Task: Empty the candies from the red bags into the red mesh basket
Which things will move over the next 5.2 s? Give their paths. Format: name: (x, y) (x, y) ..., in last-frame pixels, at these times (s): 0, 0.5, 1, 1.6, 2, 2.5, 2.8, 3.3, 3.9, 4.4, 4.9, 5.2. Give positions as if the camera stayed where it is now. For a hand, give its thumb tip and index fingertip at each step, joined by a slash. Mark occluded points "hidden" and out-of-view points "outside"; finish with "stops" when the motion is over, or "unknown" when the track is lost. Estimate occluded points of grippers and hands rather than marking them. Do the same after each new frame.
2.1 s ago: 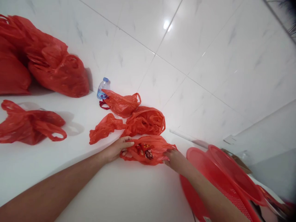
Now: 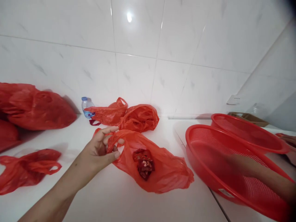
red plastic bag: (149, 164) (148, 165) (149, 164) (137, 162) (147, 154) (149, 162) (143, 166) (143, 155) (148, 152) (147, 157) (151, 159) (149, 160)
left hand: (122, 152)/(118, 129) (119, 152)/(116, 131) (118, 153)/(115, 131) (115, 154)/(114, 133) (117, 123)/(112, 105) (115, 124)/(107, 105) (103, 189)/(96, 138) (128, 138)/(128, 134) (140, 136)/(140, 134) (140, 137)/(140, 135) (146, 144)/(141, 130) (143, 141)/(144, 144)

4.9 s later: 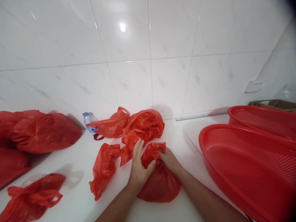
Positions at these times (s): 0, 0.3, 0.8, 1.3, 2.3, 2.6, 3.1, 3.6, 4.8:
red plastic bag: (160, 179) (158, 180) (157, 179) (162, 178) (162, 177) (167, 182) (165, 191) (32, 191) (29, 199)
red plastic bag: (104, 168) (104, 168) (104, 168) (104, 168) (104, 168) (104, 168) (104, 168) (104, 168) (142, 158)
left hand: (152, 159)/(144, 143) (148, 155)/(150, 158) (147, 156)/(143, 161) (155, 162)/(150, 168) (180, 214)/(177, 219) outside/(179, 187) (163, 204)/(165, 187) (38, 187)/(21, 177) (128, 183)/(127, 185)
right hand: (153, 150)/(154, 155) (162, 142)/(154, 154) (156, 160)/(154, 149) (161, 154)/(157, 153) (165, 148)/(162, 146) (163, 146)/(161, 143) (163, 149)/(162, 147) (162, 150)/(161, 148) (151, 157)/(147, 164)

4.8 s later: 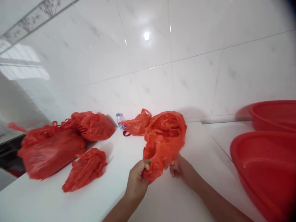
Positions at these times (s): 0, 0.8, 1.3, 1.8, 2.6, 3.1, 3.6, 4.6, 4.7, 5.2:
red plastic bag: (162, 154) (181, 161) (173, 156) (163, 158) (175, 158) (171, 162) (176, 169) (165, 162) (167, 159) (171, 168)
left hand: (149, 173)/(148, 174) (175, 167)/(167, 155) (151, 156)/(152, 153) (150, 153)/(150, 153) (149, 160)/(151, 157) (149, 159)/(148, 156) (158, 171)/(155, 173) (145, 155)/(143, 151) (166, 168)/(167, 167) (156, 173)/(163, 160)

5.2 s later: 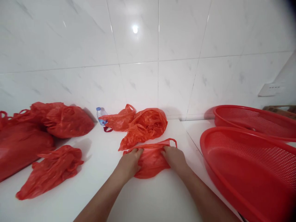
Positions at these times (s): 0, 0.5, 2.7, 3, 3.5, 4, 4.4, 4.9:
red plastic bag: (152, 160) (150, 157) (143, 152) stops
red mesh basket: (254, 122) (254, 122) (234, 122) (210, 124) (198, 137) (200, 138) stops
left hand: (137, 166)/(145, 153) (144, 155)/(145, 150) (154, 170)/(158, 163) stops
right hand: (164, 149)/(164, 153) (161, 150)/(162, 147) (224, 132)/(224, 129) (213, 139)/(211, 137) (203, 158)/(206, 157) (292, 203)/(284, 192) outside outside

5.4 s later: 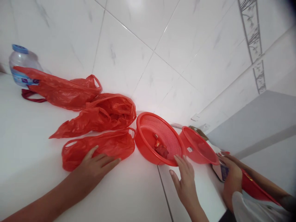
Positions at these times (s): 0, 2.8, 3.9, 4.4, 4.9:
red plastic bag: (101, 148) (104, 169) stops
handful of red candy packets: (162, 150) hidden (114, 160) stops
handful of small wrapped candies: (157, 141) (157, 141) (157, 141) (160, 155) (164, 171)
left hand: (103, 168)/(119, 163) (71, 167)/(80, 167) (70, 174)/(78, 173) (72, 168)/(79, 170) (70, 171)/(79, 172)

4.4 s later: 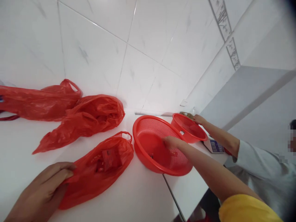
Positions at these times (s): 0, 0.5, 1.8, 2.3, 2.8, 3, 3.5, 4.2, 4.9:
red plastic bag: (99, 171) (99, 170) (97, 170) (94, 174) (96, 169) (87, 160) (89, 146) (95, 153) (102, 150)
handful of small wrapped candies: (158, 151) (159, 157) hidden (76, 180) (76, 180) hidden hidden hidden hidden
left hand: (64, 176)/(73, 176) (63, 180)/(73, 178) (60, 189)/(68, 196) (56, 191)/(64, 200) (46, 178)/(59, 163) (20, 132)/(30, 131) (64, 71)/(70, 73) (60, 170)/(24, 148) (82, 141)/(82, 134)
right hand: (164, 138)/(166, 138) (163, 151)/(164, 151) unknown

